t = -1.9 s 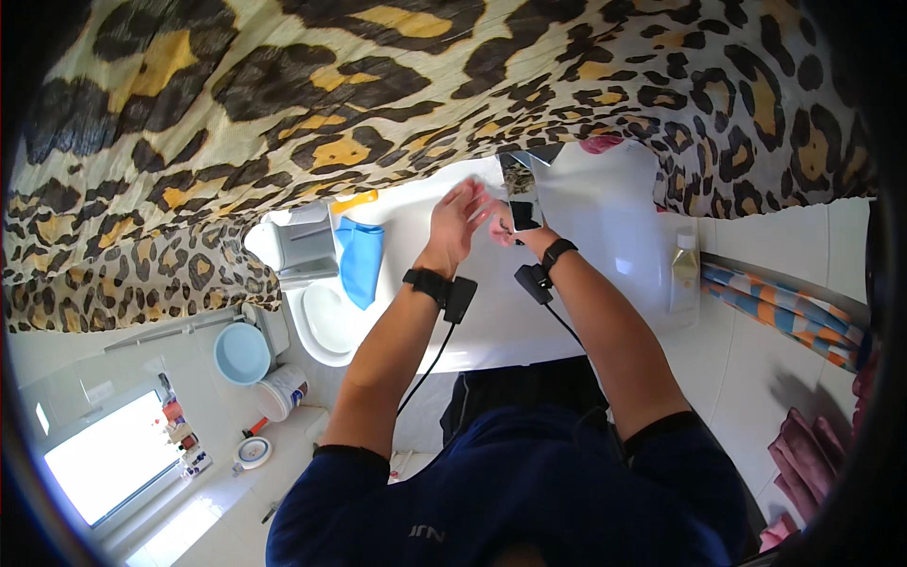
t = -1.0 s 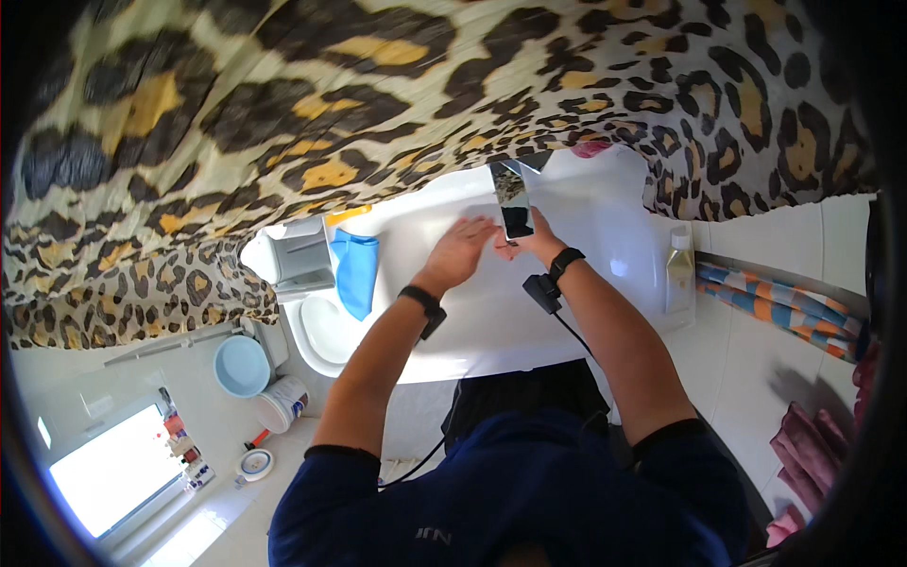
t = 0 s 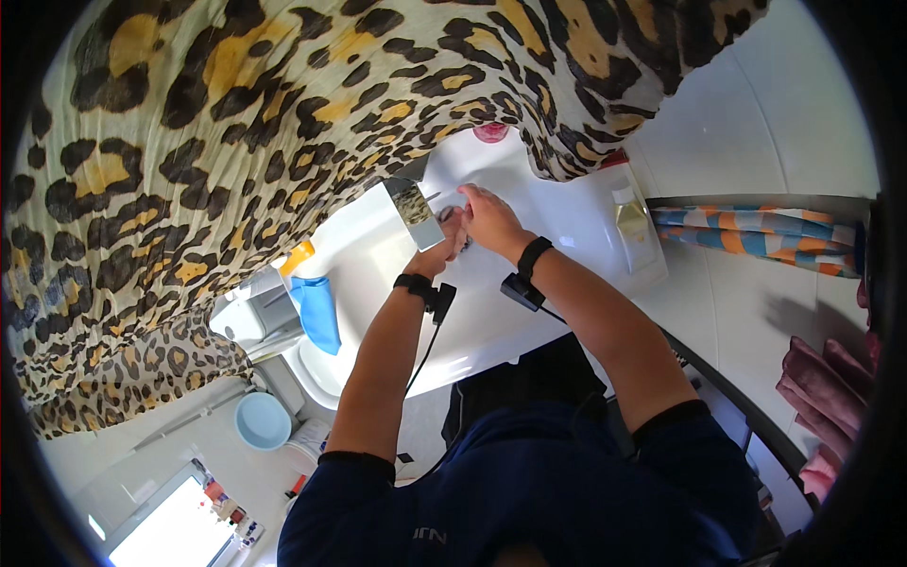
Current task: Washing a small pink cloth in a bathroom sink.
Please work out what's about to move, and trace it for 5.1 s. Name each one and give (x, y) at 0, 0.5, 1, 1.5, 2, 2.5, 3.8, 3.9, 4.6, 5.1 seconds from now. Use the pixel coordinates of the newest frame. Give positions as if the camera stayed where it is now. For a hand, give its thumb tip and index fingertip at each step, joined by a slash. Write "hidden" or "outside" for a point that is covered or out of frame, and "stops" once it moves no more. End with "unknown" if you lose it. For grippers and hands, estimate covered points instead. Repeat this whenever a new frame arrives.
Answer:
small pink cloth: (455, 221) (449, 236) (459, 230) (453, 222) (448, 215) (449, 220) (439, 223) (441, 224) (431, 216) (430, 219)
left hand: (459, 209)/(462, 226) (451, 225)/(459, 228) (457, 245)/(455, 224) (383, 233)/(362, 208) (419, 241)/(413, 216) (458, 227)/(454, 213) (443, 221)/(446, 208) (459, 223)/(455, 211) (427, 227)/(433, 217) (447, 220)/(441, 218)
right hand: (464, 211)/(459, 191) (450, 218)/(435, 187) (457, 200)/(447, 219) (420, 236)/(423, 231) (433, 238)/(433, 226) (461, 232)/(463, 224) (442, 198)/(434, 211) (455, 199)/(441, 213) (403, 235)/(409, 222) (447, 203)/(434, 221)

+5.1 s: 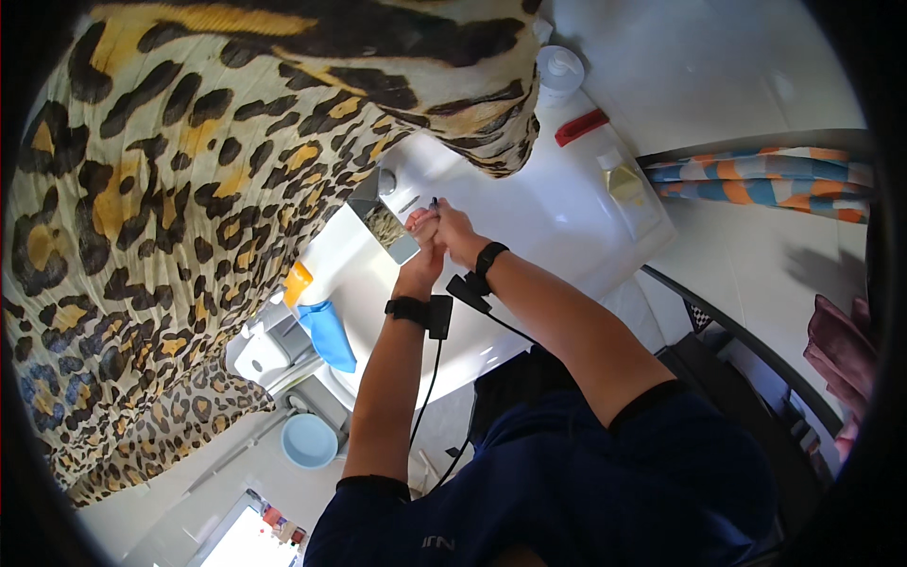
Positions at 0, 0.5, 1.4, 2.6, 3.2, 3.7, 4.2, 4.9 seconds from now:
small pink cloth: (424, 220) (416, 221) (441, 219) (430, 225) (437, 236) (416, 212) (435, 220) (412, 212)
left hand: (438, 218)/(432, 217) (445, 213)/(443, 210) (459, 204)/(444, 214) (431, 242)/(427, 235) (424, 235)/(424, 231) (404, 227)/(422, 212) (448, 212)/(446, 214) (426, 241)/(428, 227)
right hand: (439, 200)/(430, 220) (426, 225)/(426, 224) (449, 205)/(436, 217) (423, 192)/(416, 218) (426, 219)/(422, 240) (404, 233)/(406, 209) (455, 203)/(432, 223) (402, 217)/(408, 213)

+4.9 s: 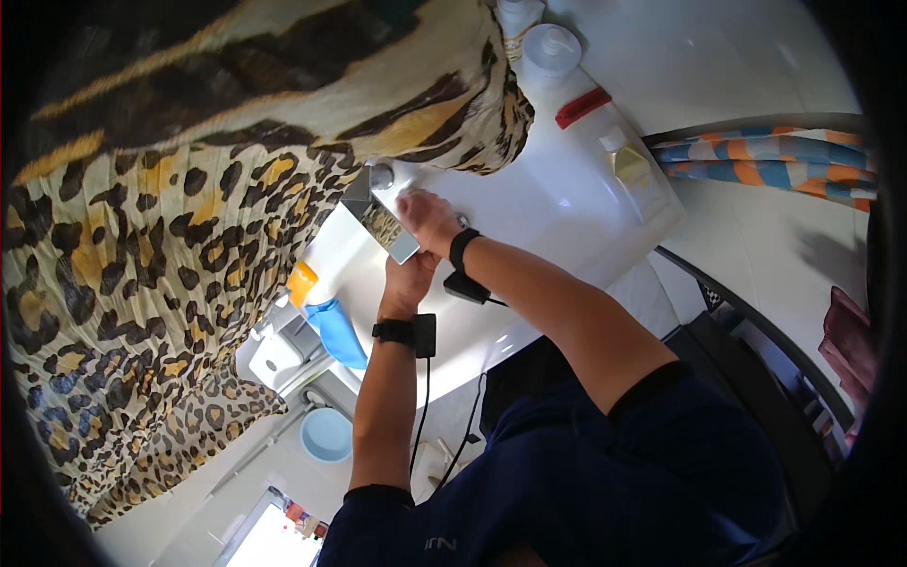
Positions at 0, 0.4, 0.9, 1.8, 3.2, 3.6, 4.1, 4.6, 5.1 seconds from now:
small pink cloth: (408, 207) (441, 212) (422, 223) (421, 221) (435, 238) (435, 239) (450, 249) (465, 284) (480, 271)
left hand: (424, 236)/(425, 221) (446, 207)/(452, 213) (424, 223)/(415, 221) (398, 265)/(394, 255) (425, 206)/(442, 214) (440, 219)/(434, 220) (441, 241)/(453, 261) (466, 298)/(431, 254) (466, 286)/(466, 272)
right hand: (398, 212)/(404, 208) (443, 198)/(434, 221) (425, 189)/(416, 216) (416, 220)/(412, 215) (415, 184)/(415, 184) (370, 168)/(388, 177) (445, 227)/(457, 230) (463, 250)/(450, 265) (474, 261)/(470, 256)

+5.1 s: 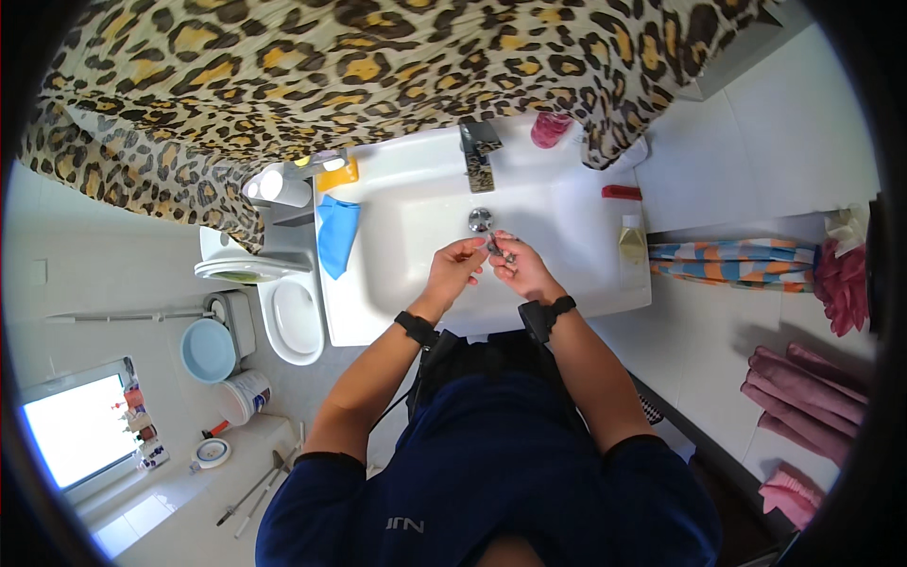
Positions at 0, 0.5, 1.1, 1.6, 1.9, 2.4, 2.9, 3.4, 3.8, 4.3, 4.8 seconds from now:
small pink cloth: (500, 251) (519, 256) (525, 283) (517, 278) (500, 276) (507, 272) (516, 275) (433, 319) (347, 298) (409, 261) (401, 271)
left hand: (487, 253)/(487, 247) (536, 273)/(535, 268) (505, 288)/(506, 281) (432, 295)/(432, 288) (379, 307)/(379, 301) (380, 304)/(380, 299) (418, 304)/(420, 299) (304, 340)/(299, 335) (304, 312)/(303, 310) (348, 286)/(347, 285) (354, 286)/(354, 287)
right hand: (502, 241)/(499, 238) (524, 248)/(523, 247) (502, 247)/(506, 260) (457, 263)/(455, 271) (421, 275)/(420, 275) (426, 268)/(429, 271) (444, 256)/(451, 268) (411, 278)/(416, 279) (443, 274)/(451, 275) (468, 272)/(476, 274) (471, 272)/(480, 274)

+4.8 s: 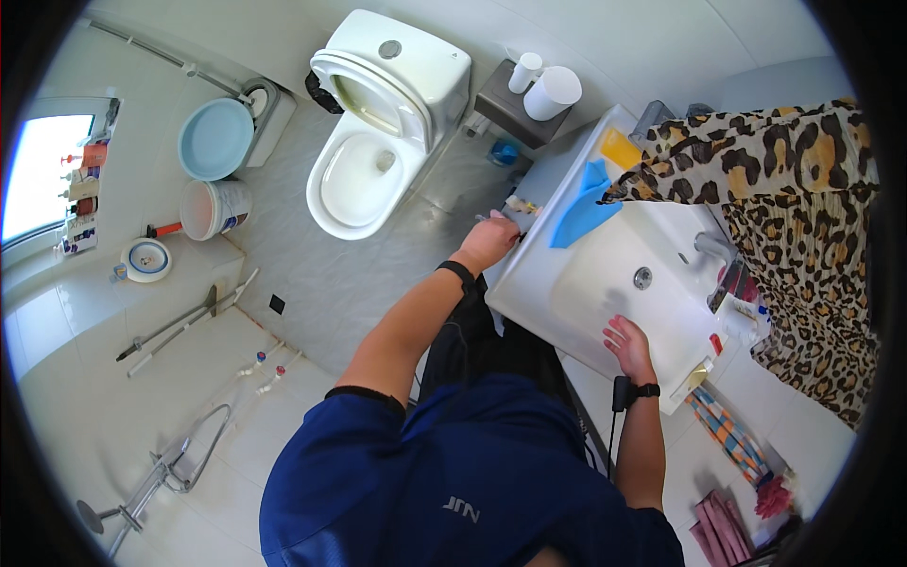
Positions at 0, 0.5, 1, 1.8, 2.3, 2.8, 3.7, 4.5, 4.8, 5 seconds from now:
small pink cloth: (500, 220) (500, 216) (475, 206) (475, 206) (478, 200) (467, 209) (500, 229) (510, 237) (596, 285) (633, 276)
chrome faucet handle: (737, 275) (737, 275) (737, 275) (737, 275) (737, 275) (737, 275) (737, 275) (737, 275) (720, 253) (730, 248)
left hand: (514, 237)/(512, 237) (514, 241)/(517, 234) (486, 254)/(487, 249) (446, 252)/(447, 253) (487, 204)/(491, 196) (463, 210)/(469, 215) (512, 236)/(507, 247) (515, 251)/(520, 246) (609, 289)/(610, 285) (642, 280)/(646, 274)
right hand: (625, 319)/(616, 317) (631, 323)/(622, 321) (636, 337)/(627, 335) (582, 339)/(585, 334) (577, 335)/(582, 332) (570, 333)/(573, 329) (558, 316)/(562, 311) (709, 309)/(725, 315) (717, 276)/(730, 264) (732, 273)/(741, 269)

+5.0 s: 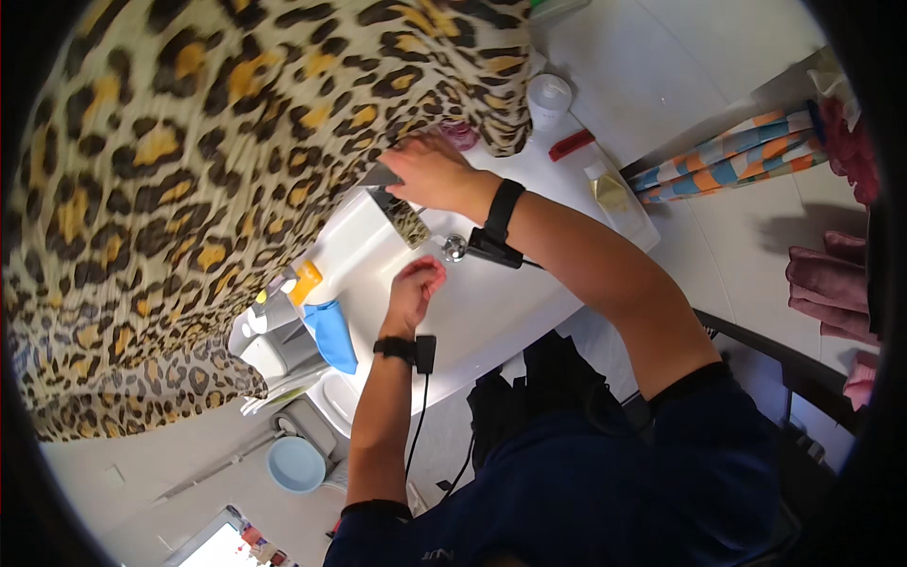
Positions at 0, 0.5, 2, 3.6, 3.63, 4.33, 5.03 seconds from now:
small pink cloth: (431, 276) (434, 232) hidden hidden hidden hidden hidden
chrome faucet handle: (380, 174) (383, 197) stops
left hand: (432, 272)/(432, 261) (447, 222)/(434, 224) (417, 260)/(419, 253) (428, 312)/(425, 291) (424, 316)/(420, 291) (540, 261)/(549, 233) (844, 311)/(840, 260)
right hand: (393, 189)/(395, 167) (473, 219)/(475, 217) (417, 260)/(420, 251) (522, 276)/(531, 249) (530, 273)/(540, 248) (823, 312)/(828, 312) unknown

